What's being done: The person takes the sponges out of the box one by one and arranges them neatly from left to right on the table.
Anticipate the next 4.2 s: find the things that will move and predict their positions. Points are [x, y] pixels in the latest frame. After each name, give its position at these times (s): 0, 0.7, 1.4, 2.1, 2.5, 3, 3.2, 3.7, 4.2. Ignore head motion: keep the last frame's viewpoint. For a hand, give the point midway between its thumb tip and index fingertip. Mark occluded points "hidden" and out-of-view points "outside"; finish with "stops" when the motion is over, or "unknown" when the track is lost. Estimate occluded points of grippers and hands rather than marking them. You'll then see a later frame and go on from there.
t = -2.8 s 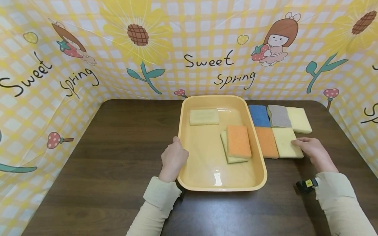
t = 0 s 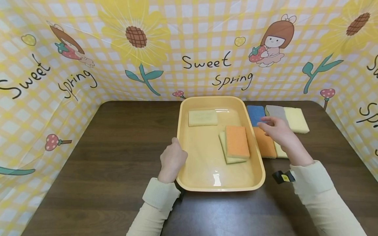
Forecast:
orange sponge: [237, 142] [237, 142] [237, 142] [236, 142] [234, 141] [231, 142] [231, 142] [230, 142] [230, 139]
right hand: [252, 120] [233, 120] [225, 126] [227, 132] [225, 132] [224, 131] [225, 130] [226, 129] [229, 126]

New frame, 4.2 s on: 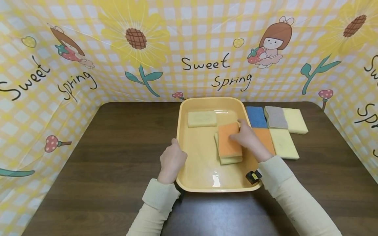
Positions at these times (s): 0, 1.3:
orange sponge: [229, 140] [248, 120]
right hand: [228, 127] [250, 108]

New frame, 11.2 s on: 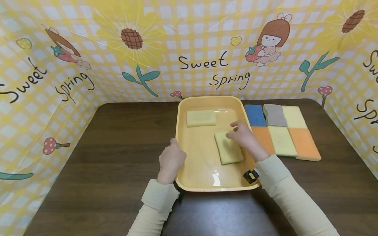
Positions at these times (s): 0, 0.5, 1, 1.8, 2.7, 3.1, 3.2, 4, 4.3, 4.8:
pale yellow sponge: [229, 147] [229, 147] [228, 146] [228, 147] [226, 146] [225, 144] [225, 143] [233, 129] [241, 130] [257, 133]
right hand: [223, 128] [223, 132] [225, 135] [225, 136] [222, 131] [221, 128] [222, 126] [234, 114] [243, 114] [261, 116]

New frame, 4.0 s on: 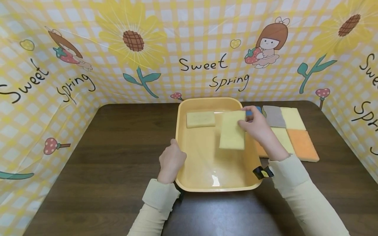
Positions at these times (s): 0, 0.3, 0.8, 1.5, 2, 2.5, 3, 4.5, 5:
pale yellow sponge: [233, 130] [240, 130] [256, 133] [271, 142] [277, 148] [278, 157] [276, 167] [272, 176] [269, 175]
right hand: [233, 115] [242, 115] [260, 117] [275, 127] [279, 133] [279, 141] [275, 151] [269, 161] [268, 162]

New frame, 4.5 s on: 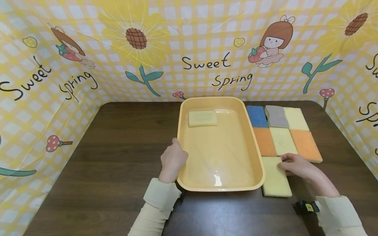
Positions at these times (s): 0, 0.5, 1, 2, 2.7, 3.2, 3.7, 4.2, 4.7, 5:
pale yellow sponge: [275, 176] [272, 176] [272, 175] [273, 175] [268, 180] stops
right hand: [272, 161] [270, 162] [270, 162] [270, 161] [274, 156] [269, 145] [251, 125] [225, 117] [216, 113] [213, 110]

